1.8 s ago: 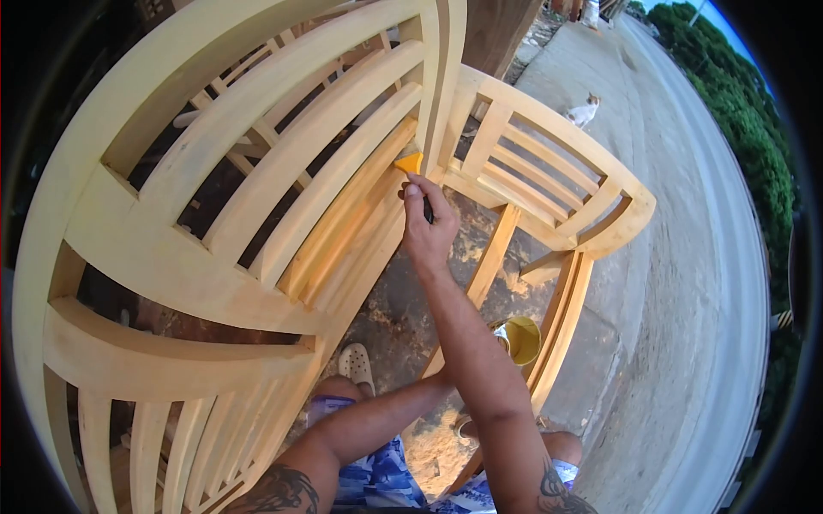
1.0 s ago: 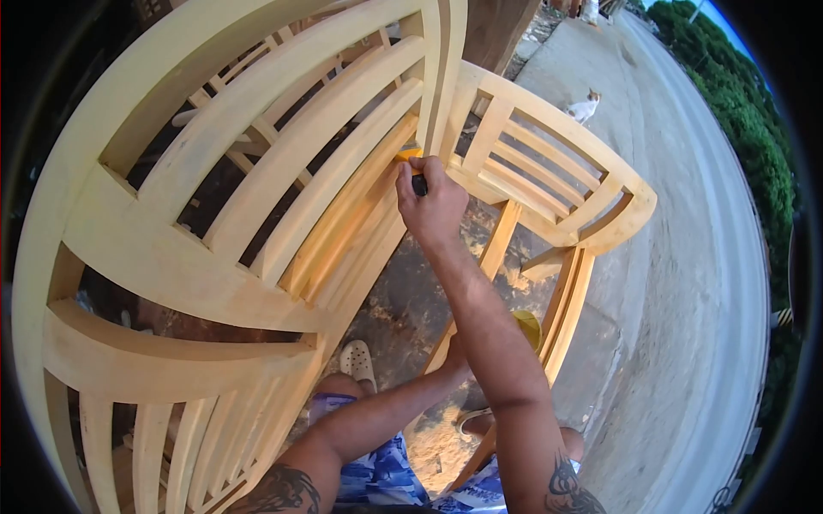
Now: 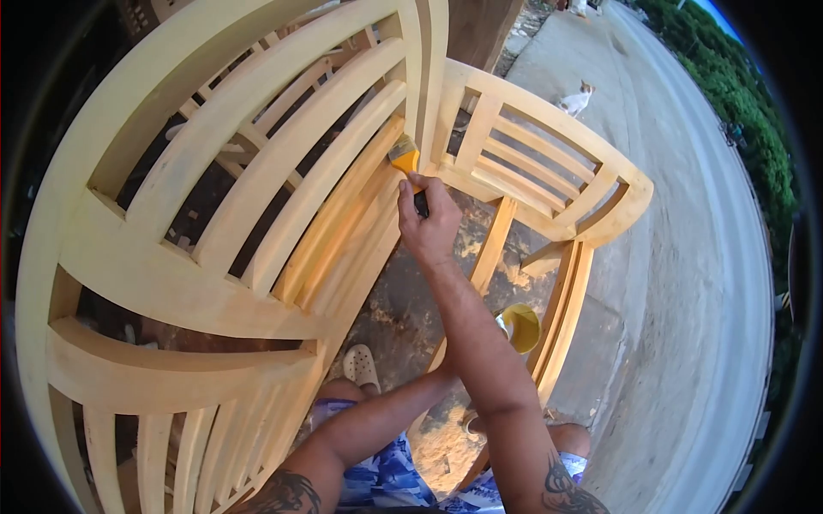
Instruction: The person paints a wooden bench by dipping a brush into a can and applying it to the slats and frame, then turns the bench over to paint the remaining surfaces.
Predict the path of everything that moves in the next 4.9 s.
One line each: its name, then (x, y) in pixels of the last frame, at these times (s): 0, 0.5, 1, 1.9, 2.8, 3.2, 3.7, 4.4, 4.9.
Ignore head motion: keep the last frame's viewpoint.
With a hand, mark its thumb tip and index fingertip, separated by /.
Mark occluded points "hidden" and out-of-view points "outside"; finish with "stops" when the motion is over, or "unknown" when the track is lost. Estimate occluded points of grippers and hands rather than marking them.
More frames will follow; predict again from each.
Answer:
yellow-handled paintbrush: (408, 166) (444, 175) (427, 156) (414, 131) (413, 153) (401, 151) (421, 141) (426, 146) (576, 302)
left hand: (496, 345)/(498, 339) (494, 344)/(493, 336) (492, 336)/(488, 325) (487, 328)/(487, 320) (489, 338)/(489, 327) (490, 332)/(486, 322) (491, 329)/(487, 319) (494, 334)/(487, 327) (488, 331)/(491, 326)
right hand: (402, 189)/(412, 184) (436, 190)/(447, 190) (416, 171)/(428, 174) (406, 147)/(422, 149) (403, 174)/(416, 173) (399, 159)/(413, 165) (414, 156)/(428, 162) (427, 163)/(444, 167) (596, 299)/(595, 297)

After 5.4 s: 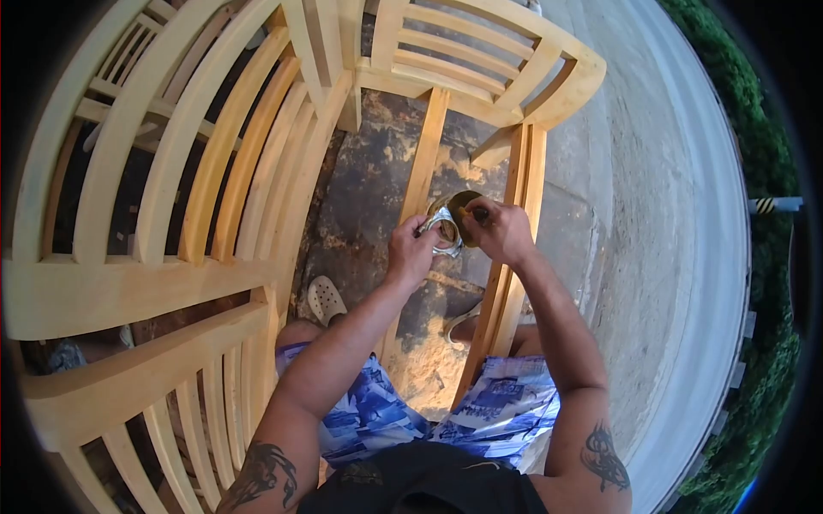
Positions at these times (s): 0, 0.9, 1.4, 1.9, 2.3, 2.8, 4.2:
yellow-handled paintbrush: (476, 213) (522, 214) (525, 219) (543, 227) (406, 142) (308, 106) (308, 114)
yellow paint can with foil handle: (459, 221) (457, 215) (458, 214) (460, 212) (479, 231) stops
left hand: (436, 226)/(439, 224) (433, 222)/(434, 219) (431, 226)/(433, 218) (433, 225)/(435, 220) (445, 241)/(444, 235) (447, 237)/(449, 238) (450, 236)/(450, 237)
right hand: (470, 217)/(477, 208) (537, 213)/(540, 210) (543, 231)/(544, 225) (562, 246)/(562, 234) (441, 162)/(433, 149) (321, 117)/(319, 109) (326, 127)/(327, 117)

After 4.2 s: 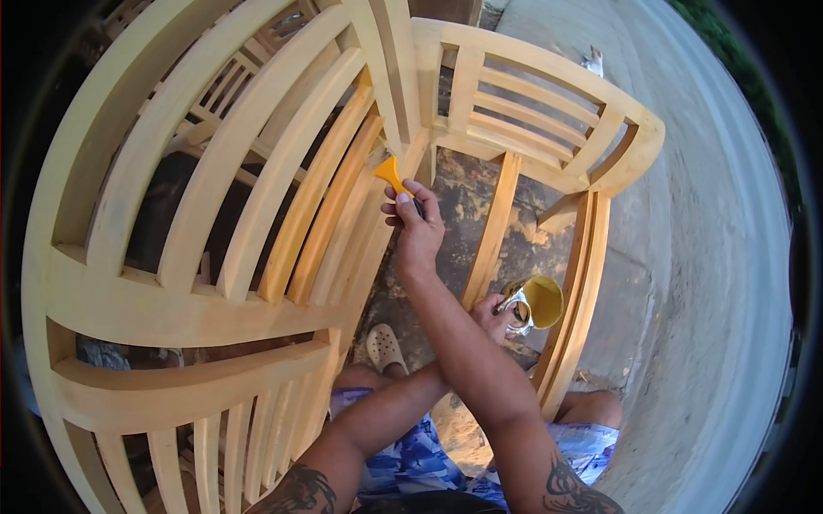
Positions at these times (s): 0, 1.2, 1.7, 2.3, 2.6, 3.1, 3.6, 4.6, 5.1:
yellow-handled paintbrush: (392, 177) (390, 168) (402, 164) (340, 272) (346, 262) (354, 252) (352, 257) (374, 216) (351, 267)
right hand: (408, 192)/(409, 182) (395, 172)/(403, 168) (416, 159)/(415, 167) (350, 234)/(359, 254) (354, 233)/(364, 248) (351, 239)/(362, 248) (357, 229)/(368, 245) (384, 203)/(390, 210) (360, 252)/(369, 253)

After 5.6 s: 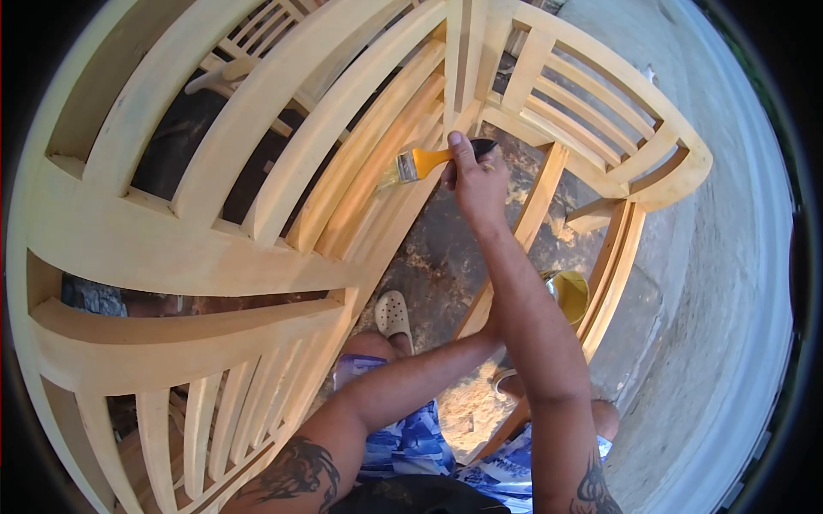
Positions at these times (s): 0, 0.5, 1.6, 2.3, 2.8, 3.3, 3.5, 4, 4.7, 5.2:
yellow-handled paintbrush: (432, 159) (438, 145) (443, 143) (445, 133) (391, 225) (466, 183) (442, 236) (399, 227) (408, 247) (418, 264)
right hand: (455, 135)/(454, 155) (463, 114)/(466, 131) (467, 115)/(470, 128) (454, 138)/(458, 129) (404, 235)/(410, 223) (498, 192)/(490, 187) (478, 229)/(467, 225) (432, 211)/(422, 214) (442, 244)/(433, 245) (444, 255)/(438, 255)

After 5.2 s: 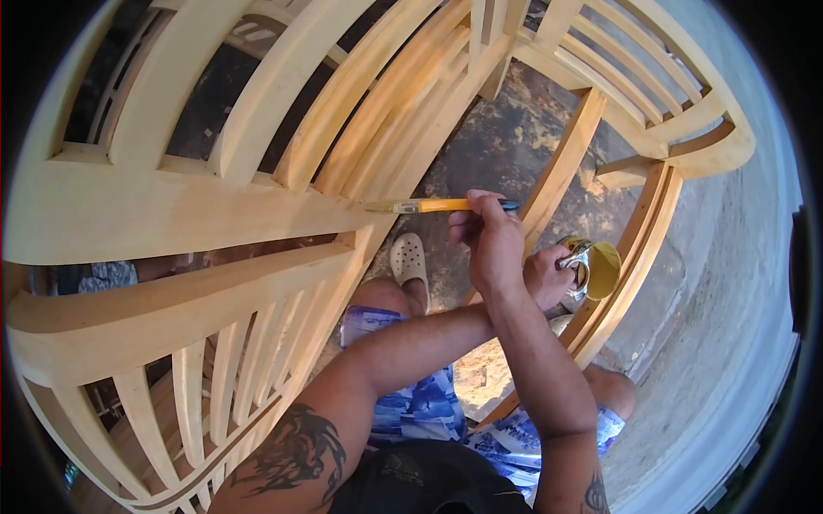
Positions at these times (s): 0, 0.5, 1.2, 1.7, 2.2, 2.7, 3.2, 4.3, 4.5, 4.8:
yellow-handled paintbrush: (440, 204) (411, 208) (437, 132) (438, 170) (521, 86) (482, 84) (532, 71) (513, 55) (521, 65) (528, 81)
right hand: (471, 195)/(464, 195) (451, 194)/(445, 198) (472, 119)/(464, 126) (482, 158)/(467, 162) (538, 100)/(524, 98) (520, 86)/(508, 89) (552, 80)/(537, 82) (544, 62)/(529, 64) (553, 78)/(539, 79) (549, 90)/(537, 91)

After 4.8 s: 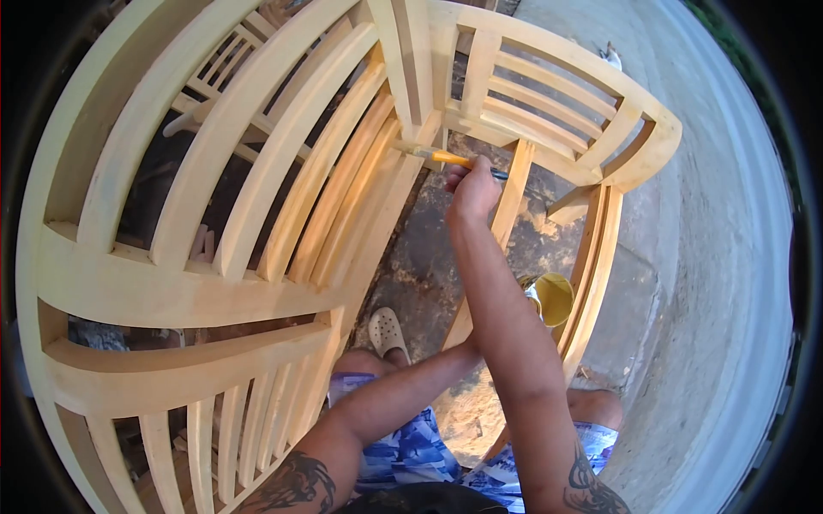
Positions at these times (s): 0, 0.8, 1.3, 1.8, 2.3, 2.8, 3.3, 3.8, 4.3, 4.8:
yellow-handled paintbrush: (447, 158) (403, 189) (481, 115) (568, 274) (562, 280) (595, 288) (568, 295) (589, 284) (609, 281) (611, 287)
yellow paint can with foil handle: (550, 299) (545, 297) (562, 285) (540, 283) (539, 280) (538, 279) (537, 277) (534, 277) (534, 274) (532, 270)
left hand: (526, 311)/(528, 305) (524, 304)/(522, 299) (518, 297)/(519, 293) (516, 288)/(517, 286) (513, 286)/(515, 283) (512, 286)/(514, 281) (509, 285)/(512, 279) stops
right hand: (466, 161)/(457, 165) (441, 170)/(434, 179) (519, 114)/(508, 119) (574, 278)/(582, 269) (571, 285)/(577, 274) (610, 290)/(613, 285) (586, 310)/(584, 297) (607, 292)/(609, 282) (630, 283)/(628, 279) (635, 294)/(633, 286)

